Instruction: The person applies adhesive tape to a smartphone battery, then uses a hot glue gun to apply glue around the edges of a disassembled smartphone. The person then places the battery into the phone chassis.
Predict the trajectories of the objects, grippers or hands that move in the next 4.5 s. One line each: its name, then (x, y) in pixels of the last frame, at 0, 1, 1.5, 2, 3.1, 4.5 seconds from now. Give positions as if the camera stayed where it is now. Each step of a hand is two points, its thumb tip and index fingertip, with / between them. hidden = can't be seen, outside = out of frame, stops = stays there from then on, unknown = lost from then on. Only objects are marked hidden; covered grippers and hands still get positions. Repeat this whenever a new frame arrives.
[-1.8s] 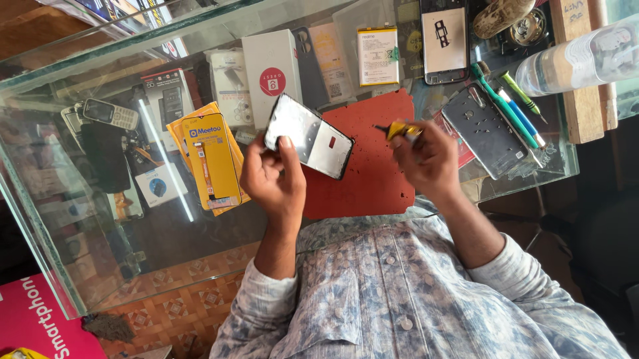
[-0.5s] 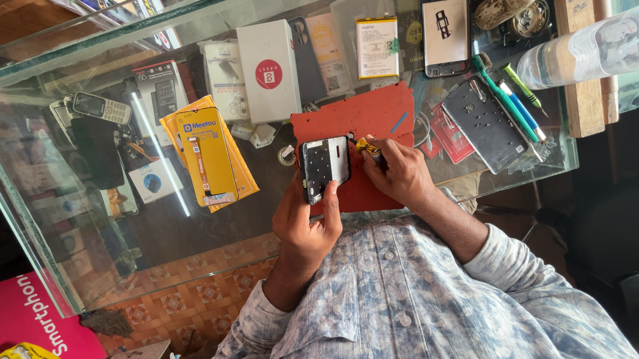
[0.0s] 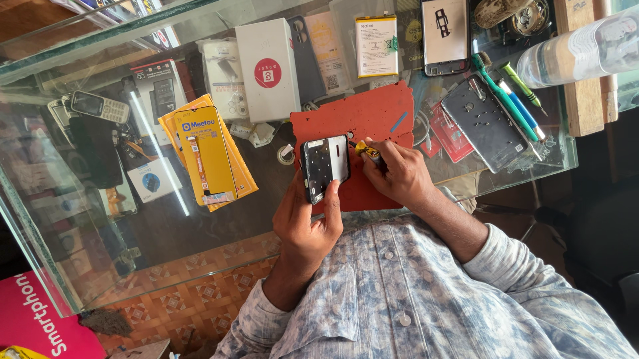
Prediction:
black and silver phone chassis: (326, 168) (326, 167) (326, 167) (325, 167) (324, 167) (308, 161)
yellow glue tube with black nozzle: (368, 152) (371, 160) (370, 165) (371, 169) (372, 181) (380, 177)
left hand: (336, 183)/(319, 167) (336, 183)/(316, 166) (335, 183)/(315, 167) (334, 183)/(316, 169) (332, 182)/(313, 165) (293, 189)/(289, 170)
right hand: (369, 160)/(368, 141) (367, 167)/(368, 151) (370, 171)/(369, 156) (372, 177)/(372, 162) (371, 188)/(376, 179) (376, 185)/(379, 172)

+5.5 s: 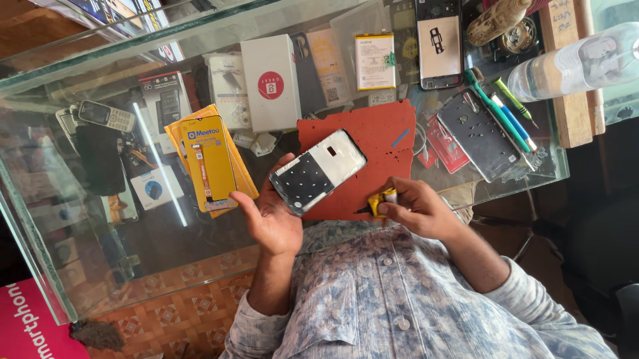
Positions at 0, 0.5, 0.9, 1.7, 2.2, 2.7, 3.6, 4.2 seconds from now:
black and silver phone chassis: (318, 172) (334, 159) (341, 158) stops
yellow glue tube with black nozzle: (382, 201) (385, 151) (373, 118) (359, 124) (359, 126) (359, 129) (360, 137) (362, 145)
left hand: (231, 194)/(287, 159) (309, 166)/(321, 159) (330, 155)/(335, 159) stops
right hand: (382, 206)/(374, 203) (383, 158)/(380, 149) (367, 124)/(376, 121) (354, 131)/(361, 120) (354, 132)/(361, 121) (354, 134)/(361, 124) (355, 143)/(361, 131) (358, 150)/(363, 139)

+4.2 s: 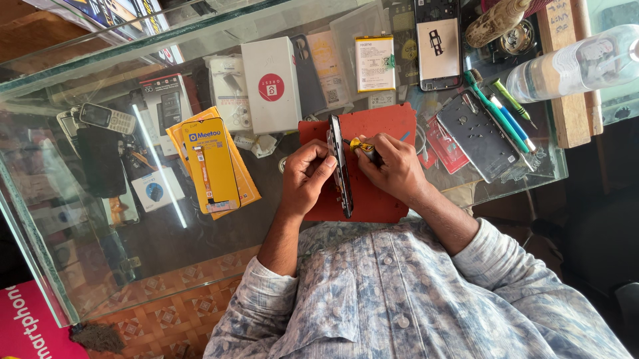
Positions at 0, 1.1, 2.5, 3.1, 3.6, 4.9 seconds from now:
yellow glue tube with black nozzle: (363, 149) (366, 160) (369, 179) (371, 188) (373, 195) (375, 208)
right hand: (360, 153)/(365, 142) (362, 166)/(366, 153) (367, 186)/(368, 172) (368, 196)/(369, 181) (370, 202)/(372, 189) (373, 214)/(369, 198)

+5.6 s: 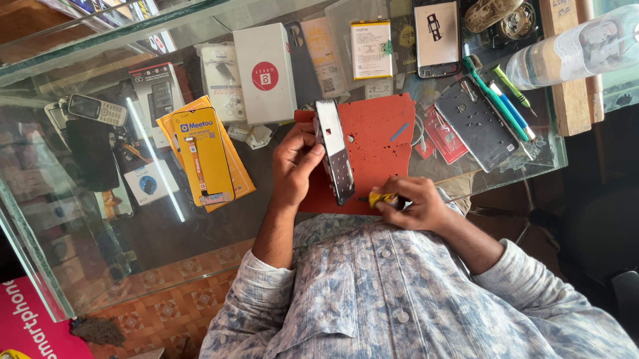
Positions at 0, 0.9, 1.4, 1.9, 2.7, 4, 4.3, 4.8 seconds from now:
black and silver phone chassis: (334, 153) (336, 134) stops
yellow glue tube with black nozzle: (383, 199) (390, 181) stops
right hand: (380, 202)/(381, 196) (385, 184)/(386, 170) (386, 182)/(388, 175) (385, 182)/(388, 172) (387, 178)/(392, 173) (386, 184)/(387, 175) stops

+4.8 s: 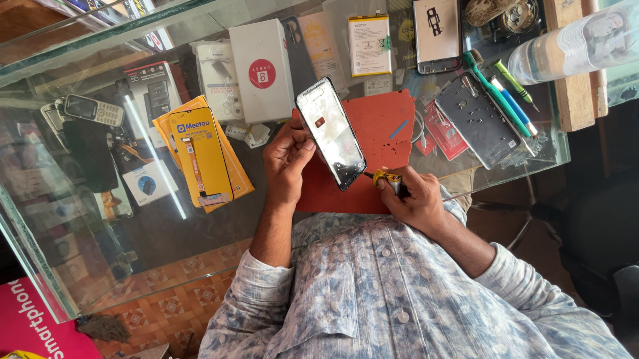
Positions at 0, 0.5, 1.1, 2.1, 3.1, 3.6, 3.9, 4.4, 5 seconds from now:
black and silver phone chassis: (330, 134) (330, 134) (339, 150) (312, 159) (300, 171) (298, 176) (299, 174) (293, 161) (292, 153)
yellow glue tube with black nozzle: (387, 179) (393, 172) (420, 140) (410, 116) (397, 108) stops
replacement phone screen with yellow backing: (202, 157) (202, 157) (202, 157) (202, 157) (202, 157) (205, 173) (200, 169) (352, 34) (401, 144)
left hand: (311, 143)/(314, 143) (310, 142)/(313, 144) (314, 142)/(313, 141) (245, 274)/(229, 234) (265, 224)/(266, 189) (267, 226)/(260, 189) (268, 226)/(260, 189) (297, 219)/(248, 173) (305, 187)/(242, 163)
right hand: (383, 182)/(385, 171) (388, 173)/(394, 174) (420, 143)/(417, 136) (421, 117)/(435, 101) (282, 135)/(283, 108) (215, 144)/(162, 156) (220, 148)/(168, 143) (350, 116)/(350, 58) (423, 153)/(421, 142)

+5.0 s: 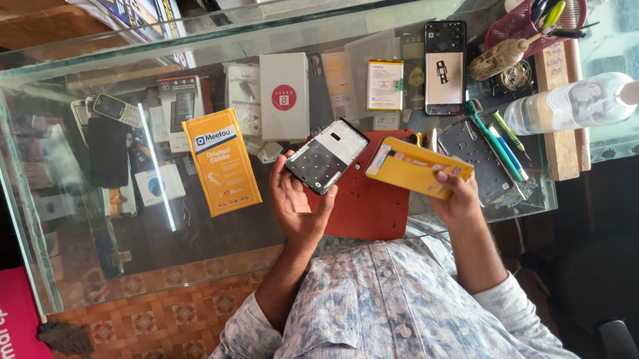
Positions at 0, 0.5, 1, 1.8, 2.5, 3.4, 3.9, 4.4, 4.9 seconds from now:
black and silver phone chassis: (326, 156) (324, 167) (329, 176) (349, 189) (361, 198) (354, 204) (354, 207) (355, 210) (358, 221)
replacement phone screen with yellow backing: (419, 169) (443, 151) (452, 180) (444, 167) (420, 196) (392, 210) (391, 211) (391, 214) (395, 223)
left hand: (334, 189)/(282, 156) (319, 191)/(251, 156) (329, 204)/(268, 163) (332, 210)/(287, 160) (343, 223)/(302, 160) (365, 240)/(343, 180) (369, 242)/(348, 182) (371, 245)/(350, 186) (378, 260)/(355, 195)
right hand: (442, 177)/(441, 167) (464, 156)/(471, 143) (450, 181)/(463, 176) (468, 193)/(445, 141) (423, 235)/(423, 169) (394, 249)/(392, 173) (394, 252)/(388, 174) (393, 251)/(389, 193) (399, 257)/(391, 203)

